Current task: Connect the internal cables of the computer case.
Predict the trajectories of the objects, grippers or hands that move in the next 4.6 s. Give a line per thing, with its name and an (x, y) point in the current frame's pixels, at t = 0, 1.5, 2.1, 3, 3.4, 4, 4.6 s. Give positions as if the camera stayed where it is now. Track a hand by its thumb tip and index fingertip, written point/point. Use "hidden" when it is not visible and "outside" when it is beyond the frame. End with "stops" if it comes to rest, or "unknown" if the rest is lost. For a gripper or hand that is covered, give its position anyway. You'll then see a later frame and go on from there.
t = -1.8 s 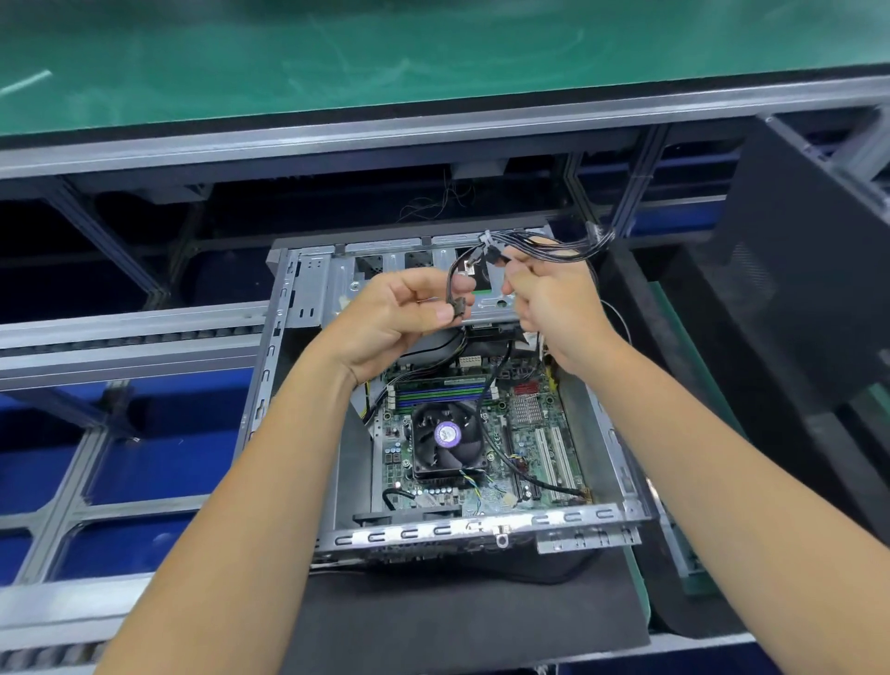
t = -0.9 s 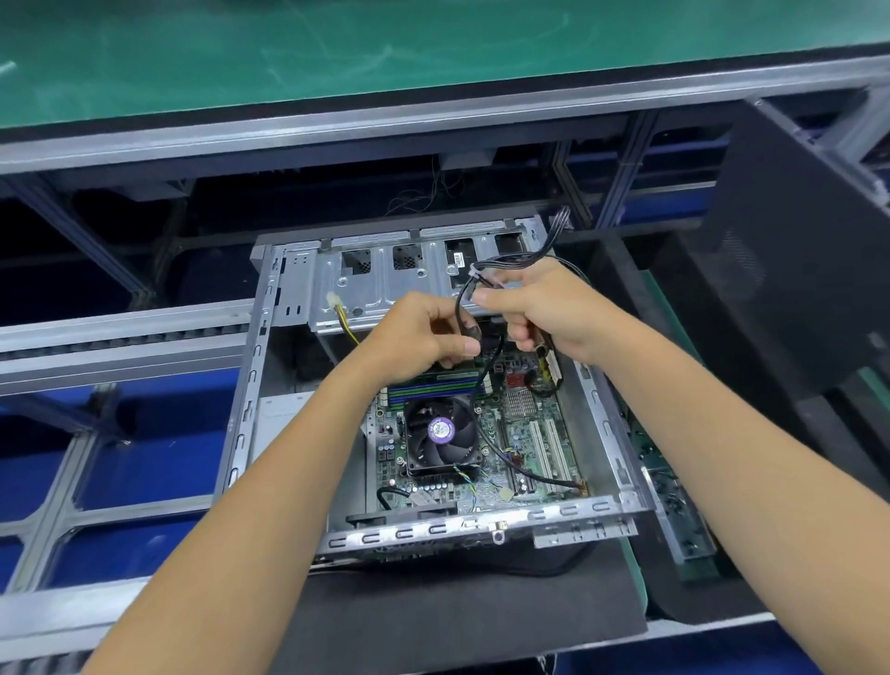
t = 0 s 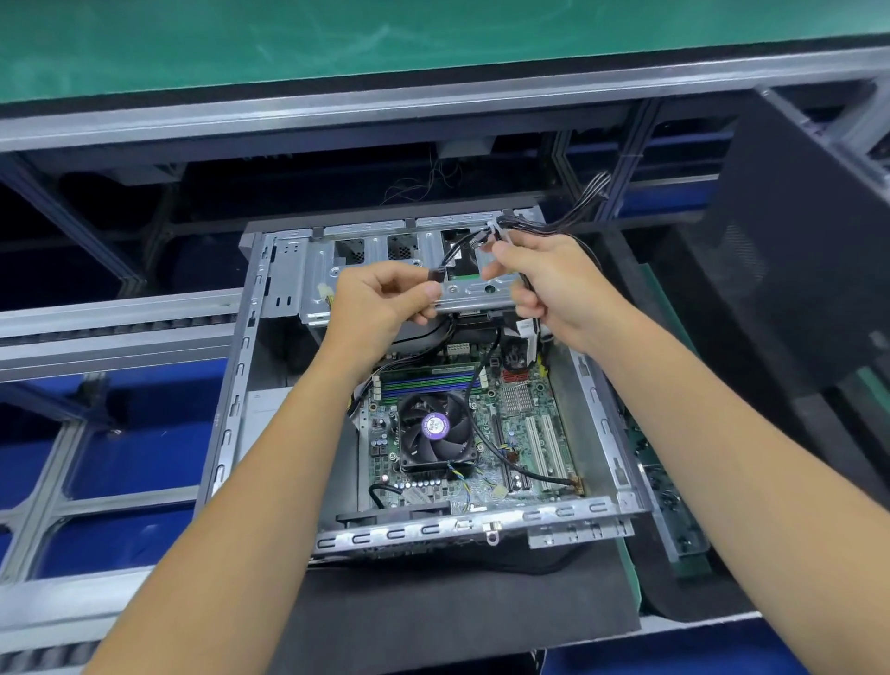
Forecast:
black cable bundle with white tie: (496, 228) (481, 288) (464, 305) (465, 272) (448, 245) (524, 266) (474, 276)
left hand: (437, 289)/(435, 279) (468, 364)/(465, 340) (455, 355)/(462, 355) (411, 289)/(432, 295) (401, 279)/(421, 279) (451, 371)/(482, 361) (428, 325)/(453, 319)
right hand: (495, 247)/(485, 249) (484, 295)/(469, 294) (465, 313)/(454, 315) (465, 379)/(456, 377) (486, 377)/(488, 365) (514, 258)/(517, 259) (469, 298)/(481, 323)

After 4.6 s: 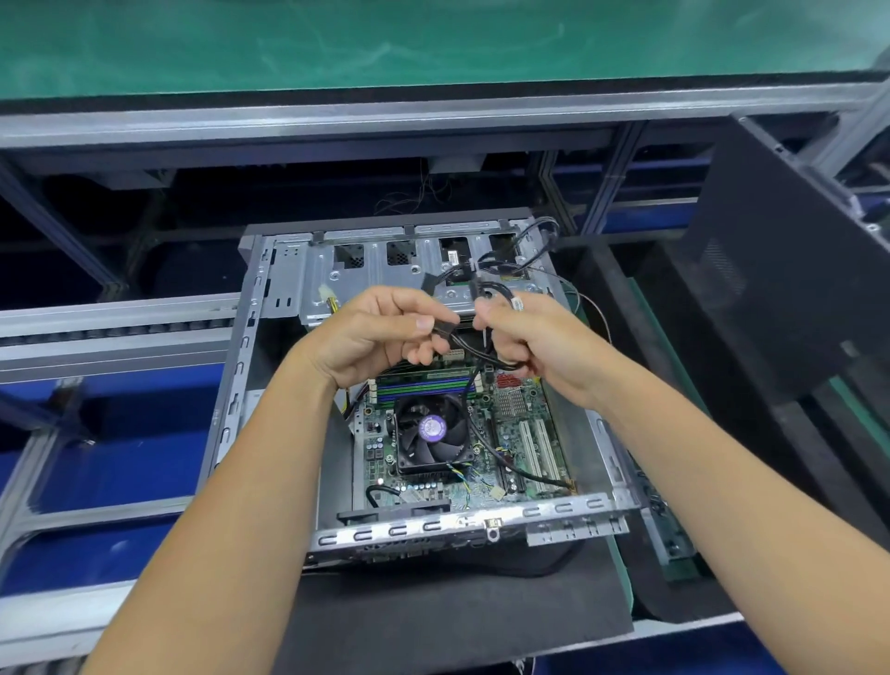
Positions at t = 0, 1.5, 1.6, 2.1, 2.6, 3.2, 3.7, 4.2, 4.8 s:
black cable bundle with white tie: (476, 278) (519, 261) (524, 260) (522, 266) (523, 265) (529, 263) (529, 261) (525, 270) (521, 271)
left hand: (431, 326)/(456, 319) (460, 352)/(438, 358) (468, 348)/(444, 355) (436, 344)/(425, 349) (417, 338)/(417, 354) (489, 354)/(483, 352) (465, 351)/(447, 360) (417, 324)/(413, 325) (418, 338)/(405, 338)
right hand: (471, 300)/(481, 325) (508, 404)/(521, 418) (527, 413)/(533, 423) (521, 412)/(524, 422) (523, 413)/(525, 424) (514, 420)/(516, 429) stops

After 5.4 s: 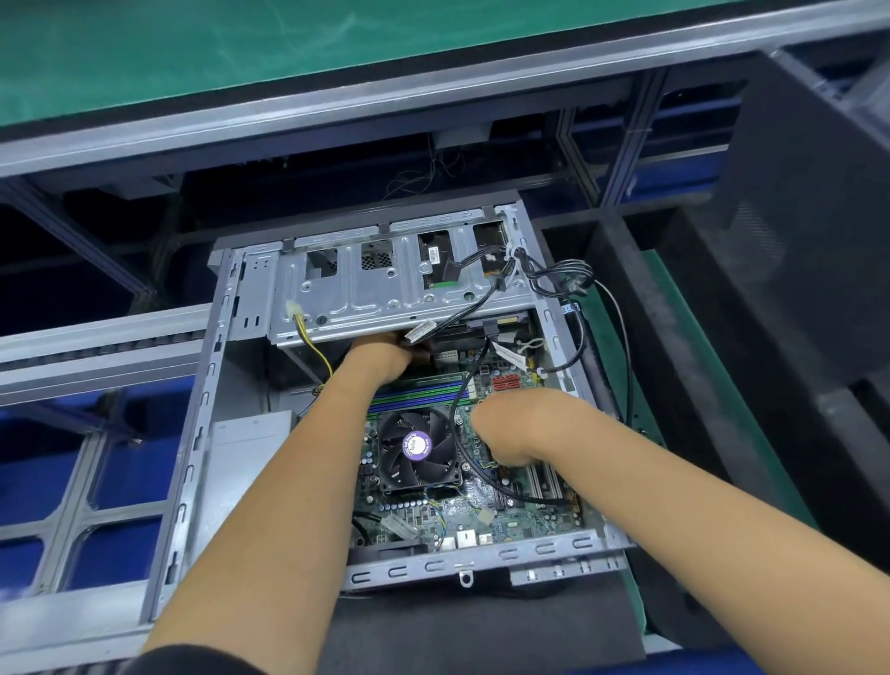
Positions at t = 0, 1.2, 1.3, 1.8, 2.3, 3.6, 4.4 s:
black cable bundle with white tie: (510, 262) (505, 259) (505, 258) (508, 259) (499, 265) (429, 397) (435, 327)
left hand: (431, 349)/(417, 341) (422, 348)/(410, 344) (411, 348)/(407, 344) (422, 350)/(414, 342) (457, 378)/(426, 375) (382, 422)/(396, 429) (424, 330)/(423, 323)
right hand: (511, 427)/(510, 441) (511, 426)/(508, 439) (511, 426)/(507, 441) (504, 425)/(505, 439) (491, 419)/(493, 432) (502, 410)/(502, 418) (413, 367)/(412, 363)

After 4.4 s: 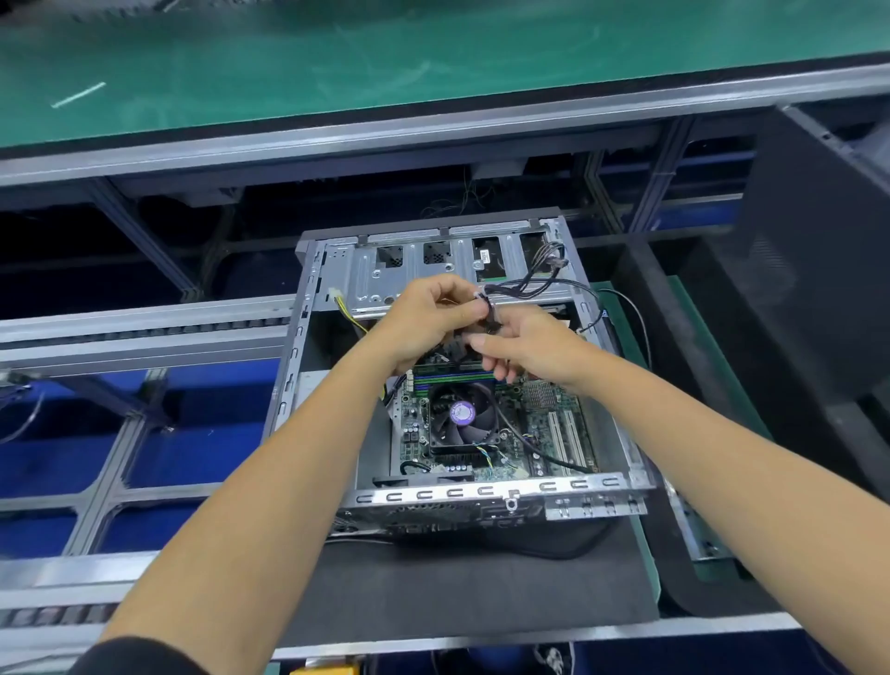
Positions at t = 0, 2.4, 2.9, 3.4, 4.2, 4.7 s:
black cable bundle with white tie: (489, 306) (495, 362) (470, 388) (483, 355) (480, 353) (467, 352)
left hand: (480, 308)/(481, 302) (470, 333)/(465, 339) (441, 357)/(461, 371) (482, 369)/(473, 382) (479, 329)/(446, 352) (465, 310)/(467, 332)
right hand: (469, 338)/(468, 335) (526, 409)/(531, 398) (530, 402)/(543, 403) (530, 386)/(521, 389) (490, 382)/(457, 358) (493, 395)/(454, 341)

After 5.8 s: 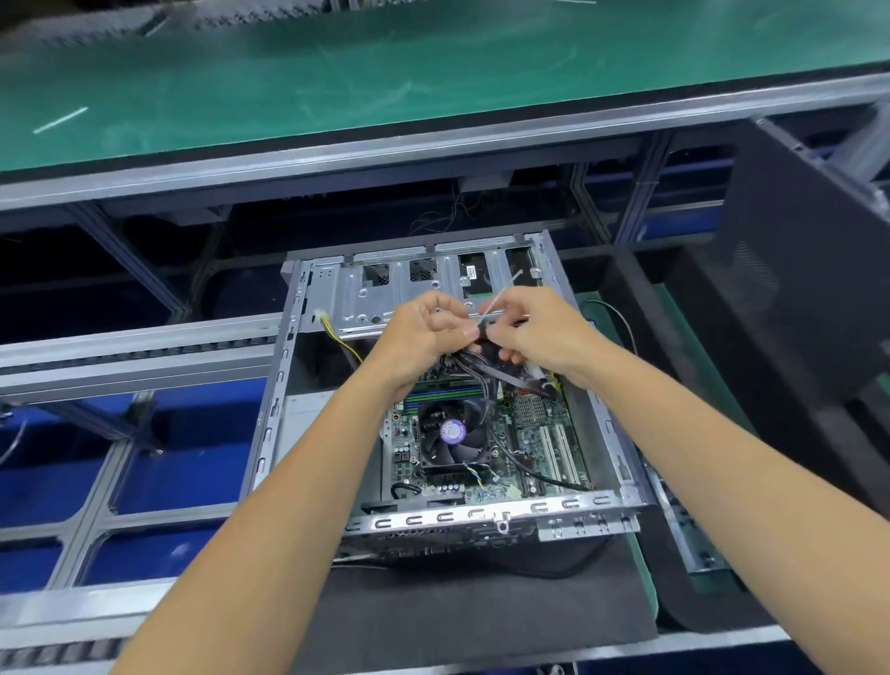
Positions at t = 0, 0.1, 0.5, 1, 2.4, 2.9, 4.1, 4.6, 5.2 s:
black cable bundle with white tie: (484, 348) (486, 359) (491, 362) (475, 333) (459, 373) (508, 389) (573, 448) (579, 452) (505, 406)
left hand: (476, 332)/(468, 316) (478, 335)/(468, 317) (490, 343)/(483, 335) (447, 332)/(441, 346) (467, 321)/(431, 357) (522, 366)/(487, 381) (538, 346)/(556, 343) (543, 342)/(555, 341) (563, 343)/(568, 330)
right hand: (485, 328)/(477, 314) (477, 335)/(469, 321) (484, 314)/(487, 309) (489, 308)/(487, 312) (479, 392)/(469, 399) (523, 326)/(521, 345) (557, 253)/(550, 266) (547, 267)/(541, 280) (551, 268)/(548, 283)

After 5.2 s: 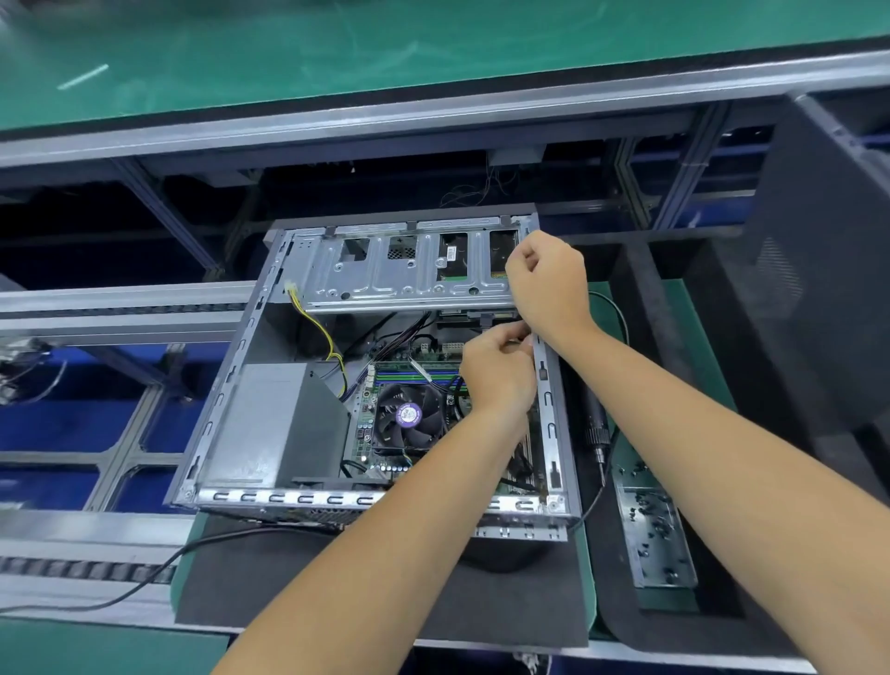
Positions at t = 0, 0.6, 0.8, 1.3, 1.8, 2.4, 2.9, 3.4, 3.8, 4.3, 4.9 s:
black cable bundle with white tie: (459, 397) (459, 407) (460, 405) (455, 405) (457, 400) (514, 423) stops
left hand: (527, 337)/(535, 324) (512, 337)/(514, 335) (512, 332)/(510, 331) (514, 334)/(503, 330) (522, 324)/(530, 298) (508, 328)/(510, 323) (502, 327)/(506, 329) (481, 356)/(491, 354) (478, 345)/(486, 348) (472, 333)/(481, 340) (471, 355)/(488, 344)

